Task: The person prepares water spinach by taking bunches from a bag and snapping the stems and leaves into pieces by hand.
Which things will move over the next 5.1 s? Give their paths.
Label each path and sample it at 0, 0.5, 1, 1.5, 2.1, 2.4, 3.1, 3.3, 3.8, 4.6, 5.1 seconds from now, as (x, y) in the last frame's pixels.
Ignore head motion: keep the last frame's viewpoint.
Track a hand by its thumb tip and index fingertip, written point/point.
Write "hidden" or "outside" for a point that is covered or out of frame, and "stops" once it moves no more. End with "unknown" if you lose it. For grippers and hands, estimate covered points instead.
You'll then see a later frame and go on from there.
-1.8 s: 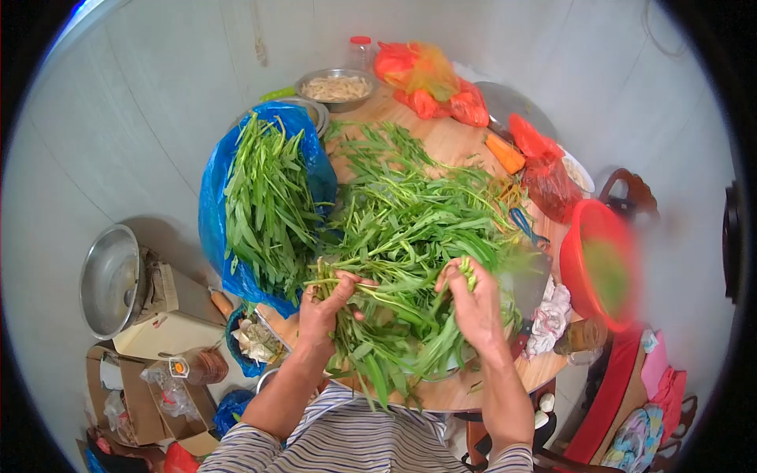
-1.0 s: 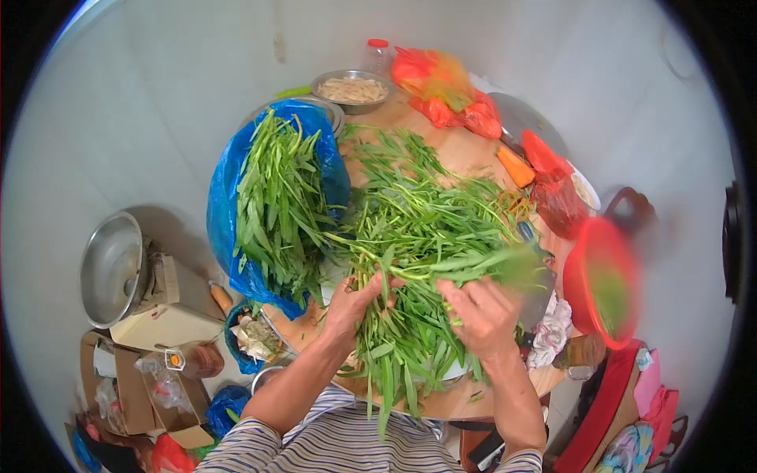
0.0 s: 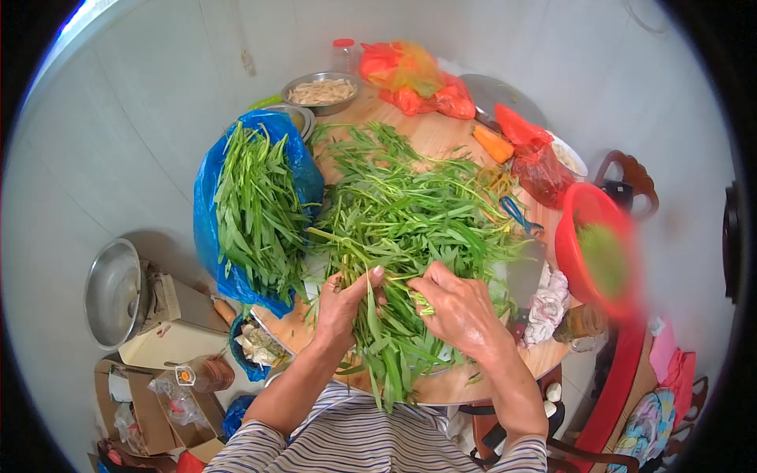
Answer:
bunch of long water spinach stalks: (378, 313) (383, 300) (351, 316) (346, 322) (367, 317) (371, 317) (360, 320) (359, 320) (350, 323) (359, 316) (364, 320)
bundle of snapped water spinach shoots: (431, 312) (471, 297) (506, 315) (432, 300) (435, 311) (457, 304) (458, 323) (452, 317) (399, 311) (427, 319) (458, 314)
left hand: (381, 273)/(378, 277) (370, 267)/(369, 258) (337, 266)/(344, 271) (328, 269)/(346, 268) (375, 272)/(377, 263) (383, 276)/(371, 273) (352, 270)/(353, 275) (351, 273)/(353, 280) (342, 277)/(347, 275) (370, 272)/(369, 267) (372, 280)/(372, 276)
right hand: (427, 303)/(418, 283) (463, 257)/(456, 261) (509, 262)/(503, 261) (410, 278)/(416, 272) (405, 296)/(406, 293) (434, 280)/(434, 274) (436, 307)/(449, 306) (432, 302)/(442, 303) (390, 303)/(395, 288) (404, 308)/(407, 297) (433, 290)/(434, 281)

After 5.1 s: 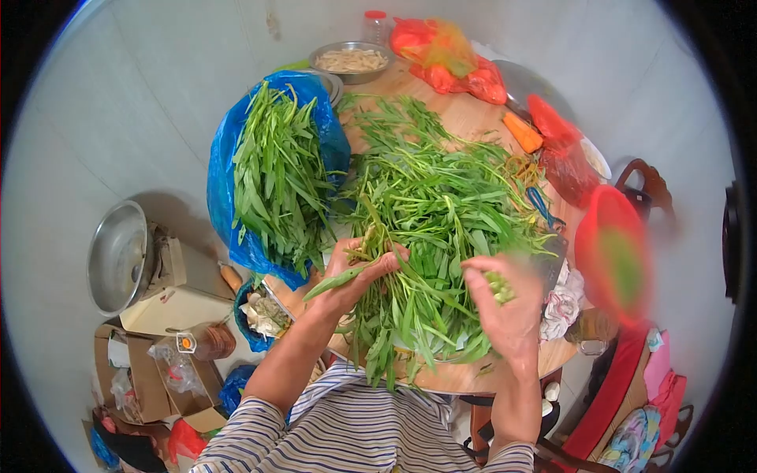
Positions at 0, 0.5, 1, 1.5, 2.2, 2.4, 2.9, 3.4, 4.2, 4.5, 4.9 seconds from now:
bunch of long water spinach stalks: (388, 300) (390, 308) (389, 307) (385, 303) (389, 304) (388, 303) (384, 287) (390, 303) (411, 306) (413, 297) (418, 278)
bundle of snapped water spinach shoots: (492, 303) (447, 302) (452, 307) (485, 295) (461, 318) (459, 317) (499, 310) (485, 309) (469, 315) (468, 304) (529, 296)
left hand: (402, 258)/(400, 254) (404, 271)/(406, 263) (411, 271)/(412, 265) (407, 262)/(409, 257) (415, 260)/(417, 254) (414, 259)/(414, 254) (378, 237)/(378, 225) (404, 260)/(405, 245) (429, 245)/(424, 239) (422, 249)/(420, 239) (380, 219)/(387, 232)
right hand: (470, 275)/(471, 266) (423, 281)/(423, 276) (428, 279)/(422, 281) (492, 255)/(485, 252) (430, 298)/(432, 302) (429, 294)/(427, 297) (477, 279)/(477, 282) (466, 285)/(470, 282) (453, 292)/(458, 285) (452, 282)/(457, 273) (514, 248)/(498, 249)

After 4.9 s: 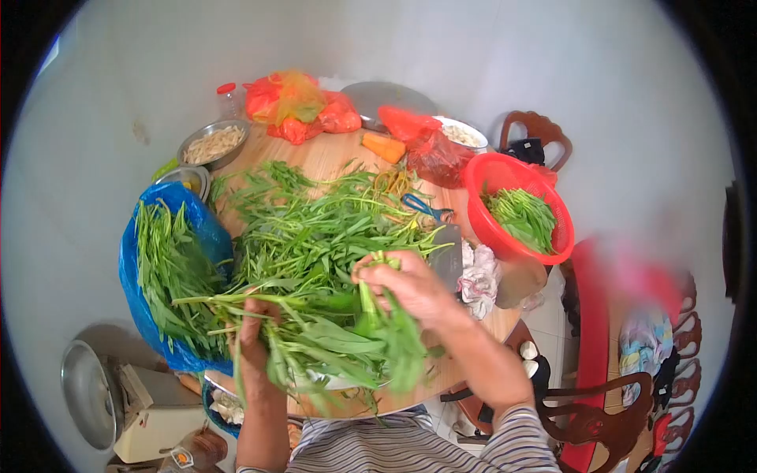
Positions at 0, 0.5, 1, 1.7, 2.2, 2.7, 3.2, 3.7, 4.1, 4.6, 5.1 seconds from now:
bunch of long water spinach stalks: (302, 331) (255, 321) (168, 344) (169, 279) (168, 277) (180, 269) (184, 279) hidden hidden hidden hidden
bundle of snapped water spinach shoots: (390, 310) (556, 172) (522, 218) stops
blue plastic bag of water spinach: (177, 274) (177, 274) (177, 274) (177, 274) (175, 266) (168, 257) (182, 264) (185, 271) stops
left hand: (248, 298)/(261, 304) (198, 286)/(214, 281) (123, 302)/(135, 290) (144, 235)/(126, 222) (193, 282)/(177, 239) (154, 225)/(154, 223) (159, 246)/(151, 234) (184, 270)/(157, 243) (304, 306)/(304, 297) (313, 306)/(317, 312) (315, 309)/(320, 311)
right hand: (367, 273)/(357, 279) (535, 145)/(539, 139) (524, 181)/(521, 168) (236, 238)/(220, 227) (229, 209)/(215, 181) (204, 201)/(170, 170) (297, 221)/(286, 202) (330, 296)/(333, 289) (340, 328)/(353, 334) (351, 326)/(349, 335) (349, 326)/(345, 332)

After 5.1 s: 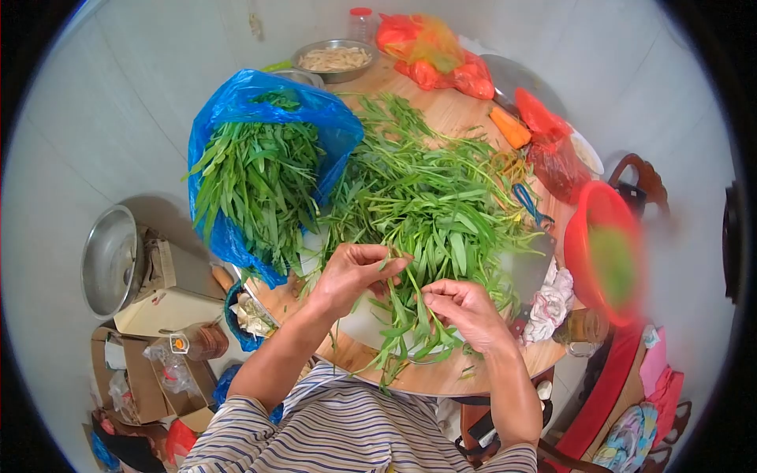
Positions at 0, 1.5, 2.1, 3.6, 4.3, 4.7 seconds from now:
small bunch of water spinach stems: (402, 284) (383, 295) (347, 281) (372, 280) (382, 294) (373, 285)
small handful of snapped water spinach shoots: hidden (427, 319) (449, 212) (467, 277) (437, 301) (468, 300)
left hand: (403, 263)/(405, 267) (382, 296)/(389, 289) (352, 269)/(356, 265) (368, 258)/(368, 256) (389, 280)/(388, 278) (375, 271)/(376, 269)
right hand: (428, 295)/(419, 299) (430, 303)/(420, 299) (437, 213)/(444, 197) (457, 269)/(464, 264) (425, 292)/(423, 295) (455, 293)/(451, 293)

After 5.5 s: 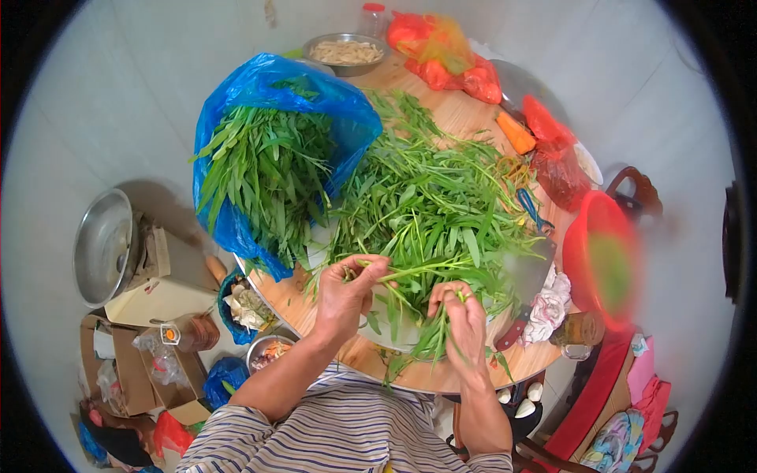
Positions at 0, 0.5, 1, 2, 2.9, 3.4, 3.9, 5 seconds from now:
small bunch of water spinach stems: (378, 277) (379, 276) (389, 291) (365, 269) (387, 258) (394, 237) (411, 223) (374, 240)
small handful of snapped water spinach shoots: (447, 317) (436, 298) (433, 308) (494, 231) (472, 305) (472, 310) (472, 318) (455, 300)
left hand: (383, 262)/(387, 263) (373, 252)/(379, 264) (400, 283)/(408, 282) (366, 244)/(383, 263) (410, 258)/(401, 250) (416, 229)/(405, 232) (433, 221)/(424, 223) (400, 235)/(395, 223)
right hand: (447, 291)/(436, 294) (439, 292)/(436, 275) (435, 308)/(432, 295) (480, 226)/(491, 228) (466, 299)/(472, 289) (466, 304)/(469, 290) (466, 310)/(466, 298) (438, 289)/(436, 288)

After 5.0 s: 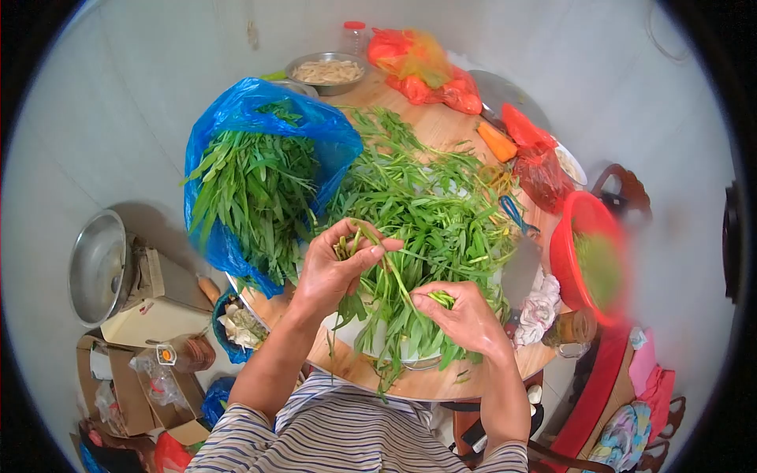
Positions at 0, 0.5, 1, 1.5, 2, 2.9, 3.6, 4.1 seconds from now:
small bunch of water spinach stems: (357, 253) (360, 254) (359, 263) (356, 277) (311, 274) (380, 266) (352, 280) (325, 266)
small handful of snapped water spinach shoots: (440, 307) (435, 318) (457, 320) (421, 330) (444, 328) (461, 312) (457, 320) (474, 297)
loose pile of water spinach: (419, 227) (419, 227) (419, 227) (419, 227) (419, 227) (423, 239) (421, 255) (413, 253)
left hand: (382, 247)/(376, 236) (385, 250)/(379, 241) (381, 257)/(377, 246) (380, 266)/(373, 259) (304, 258)/(306, 254) (407, 272)/(396, 260) (375, 270)/(379, 265) (339, 251)/(341, 254)
right hand: (422, 297)/(421, 297) (411, 306)/(407, 304) (446, 297)/(444, 293) (407, 318)/(406, 313) (442, 295)/(436, 293) (455, 308)/(462, 293) (440, 311)/(443, 306) (468, 294)/(479, 279)

